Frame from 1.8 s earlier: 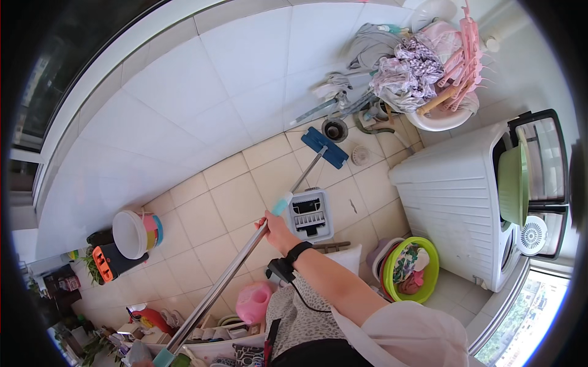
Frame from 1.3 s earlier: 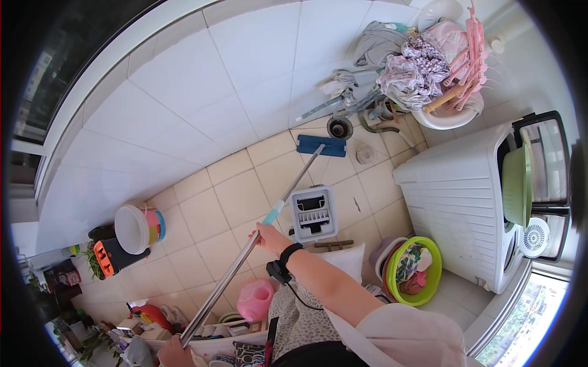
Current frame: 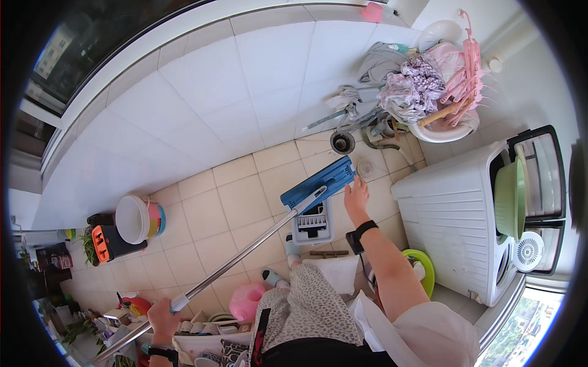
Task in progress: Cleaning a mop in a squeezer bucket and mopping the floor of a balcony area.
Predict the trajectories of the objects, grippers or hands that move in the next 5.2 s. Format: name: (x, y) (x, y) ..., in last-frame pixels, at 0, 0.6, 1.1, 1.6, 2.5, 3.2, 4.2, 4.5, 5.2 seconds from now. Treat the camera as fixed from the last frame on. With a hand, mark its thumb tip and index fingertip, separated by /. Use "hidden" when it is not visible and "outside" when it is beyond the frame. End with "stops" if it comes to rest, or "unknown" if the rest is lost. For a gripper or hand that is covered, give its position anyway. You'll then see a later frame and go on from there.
flat mop with steel handle: (221, 271) (208, 285) (222, 269) (234, 259) (220, 269) (213, 275) (187, 289) (153, 269) (210, 127)
grey mop squeezer bucket: (312, 222) (312, 222) (312, 222) (312, 222) (299, 210) (265, 174) stops
left hand: (174, 310)/(168, 304) (165, 324)/(161, 320) (184, 330)/(179, 325) (205, 329)/(197, 325) (209, 345)/(199, 341) (217, 351)/(209, 352) (159, 349)/(152, 342) (135, 349)/(121, 335) (235, 130)/(228, 129)
right hand: (344, 188)/(353, 179) (335, 188)/(339, 181) (293, 214)/(294, 203) (345, 230)/(337, 236) (304, 198)/(306, 204) (268, 165)/(270, 170) (208, 266)/(206, 262) (197, 232)/(200, 228) (260, 196)/(270, 172)

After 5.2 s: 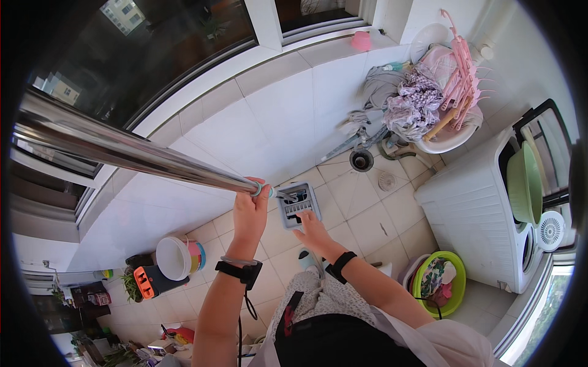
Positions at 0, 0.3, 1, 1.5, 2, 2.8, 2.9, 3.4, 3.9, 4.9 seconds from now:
flat mop with steel handle: (246, 187) (239, 174) (272, 183) (258, 196) (244, 195) (252, 200) (214, 212) (287, 208) (195, 221) (250, 200)
left hand: (267, 187)/(261, 186) (252, 172)/(240, 161) (273, 186)/(262, 181) (236, 189)/(232, 185) (199, 188)/(188, 188) (222, 194)/(206, 195) (129, 222)/(121, 207) (288, 205)/(280, 203) (78, 227)/(81, 217) (213, 193)/(210, 194)
right hand: (295, 231)/(301, 210) (273, 219)/(290, 190) (284, 204)/(283, 185) (271, 202)/(272, 195) (258, 211)/(251, 196) (265, 209)/(262, 200) (242, 216)/(238, 205) (295, 214)/(290, 199) (234, 229)/(226, 212) (261, 210)/(262, 201)

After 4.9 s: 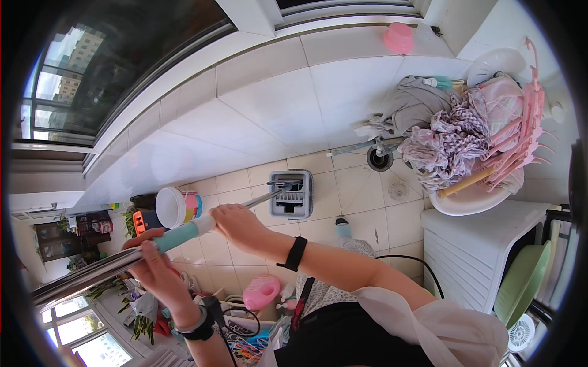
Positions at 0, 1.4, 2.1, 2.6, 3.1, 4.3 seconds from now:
flat mop with steel handle: (193, 229) (139, 267) (190, 242) (243, 218) (128, 273) (251, 220)
left hand: (143, 242)/(145, 237) (68, 303)/(62, 279) (131, 269)/(130, 256) (225, 230)/(216, 225) (60, 311)/(57, 287) (240, 232)/(232, 228)
right hand: (214, 227)/(217, 218) (170, 257)/(171, 242) (213, 236)/(212, 224) (256, 216)/(255, 206) (161, 266)/(164, 250) (263, 215)/(264, 205)

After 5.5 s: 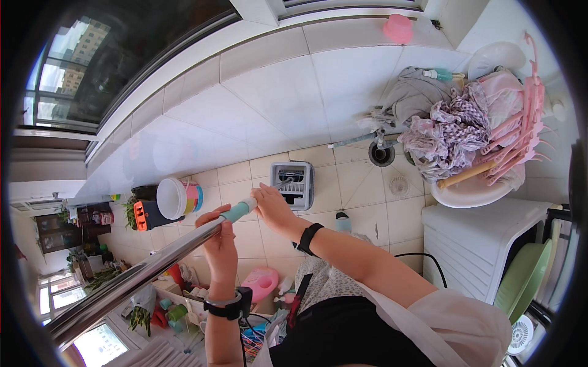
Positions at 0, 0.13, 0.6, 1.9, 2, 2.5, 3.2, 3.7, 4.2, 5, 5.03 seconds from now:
flat mop with steel handle: (241, 209) (197, 227) (134, 261) (142, 256) (193, 222) (178, 235) (253, 208) (157, 266) (179, 304) (211, 281) (216, 276)
left hand: (226, 221)/(217, 212) (151, 253)/(143, 237) (73, 308)/(70, 267) (76, 285)/(69, 267) (139, 243)/(133, 230) (108, 279)/(99, 251) (238, 222)/(231, 213) (82, 334)/(72, 297) unknown
right hand: (254, 206)/(254, 195) (217, 224)/(215, 211) (173, 254)/(170, 235) (179, 247)/(182, 233) (217, 218)/(222, 209) (203, 231)/(207, 217) (269, 207)/(270, 195) (276, 201)/(276, 180) (258, 226)/(258, 204) (296, 239)/(297, 219) (300, 237)/(301, 218)

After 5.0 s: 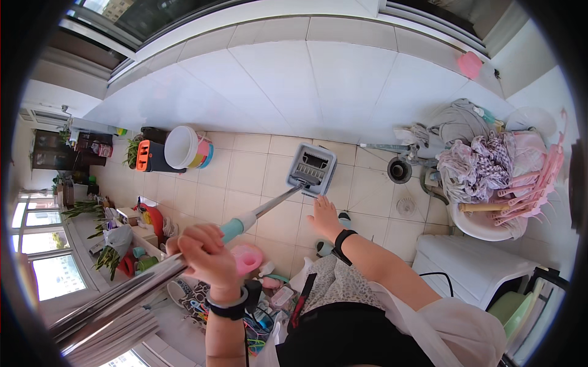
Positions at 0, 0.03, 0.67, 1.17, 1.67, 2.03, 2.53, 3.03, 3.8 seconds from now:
flat mop with steel handle: (239, 225) (245, 221) (266, 187) (235, 228) (171, 271) (241, 187) (249, 211) (173, 286) (260, 193)
left hand: (182, 233)/(195, 247) (193, 223)/(203, 237) (243, 213)/(239, 214) (123, 329)/(162, 319) unknown
right hand: (307, 219)/(314, 199) (311, 218)/(318, 199) (317, 205)/(320, 188) (293, 203)/(299, 181) (276, 209)/(279, 197) (302, 202)/(308, 187) (294, 203)/(298, 182) (276, 209)/(278, 197) (301, 203)/(306, 181)

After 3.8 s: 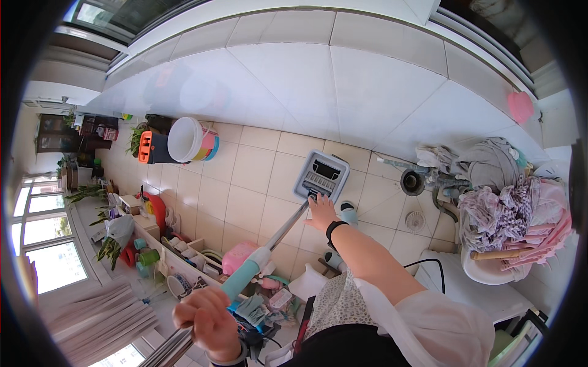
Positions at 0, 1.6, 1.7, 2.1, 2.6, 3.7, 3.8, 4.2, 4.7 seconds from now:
flat mop with steel handle: (256, 261) (177, 326) (189, 323) (232, 272) (257, 234) (95, 293) (98, 285) (103, 268) (97, 231)
right hand: (305, 222)/(313, 198) (301, 223)/(298, 211) (303, 221)/(300, 206) (316, 222)/(320, 201) (313, 216)/(318, 194) (233, 196)/(236, 192) (228, 191)/(233, 188) (160, 215)/(168, 213) (106, 232)/(101, 229)

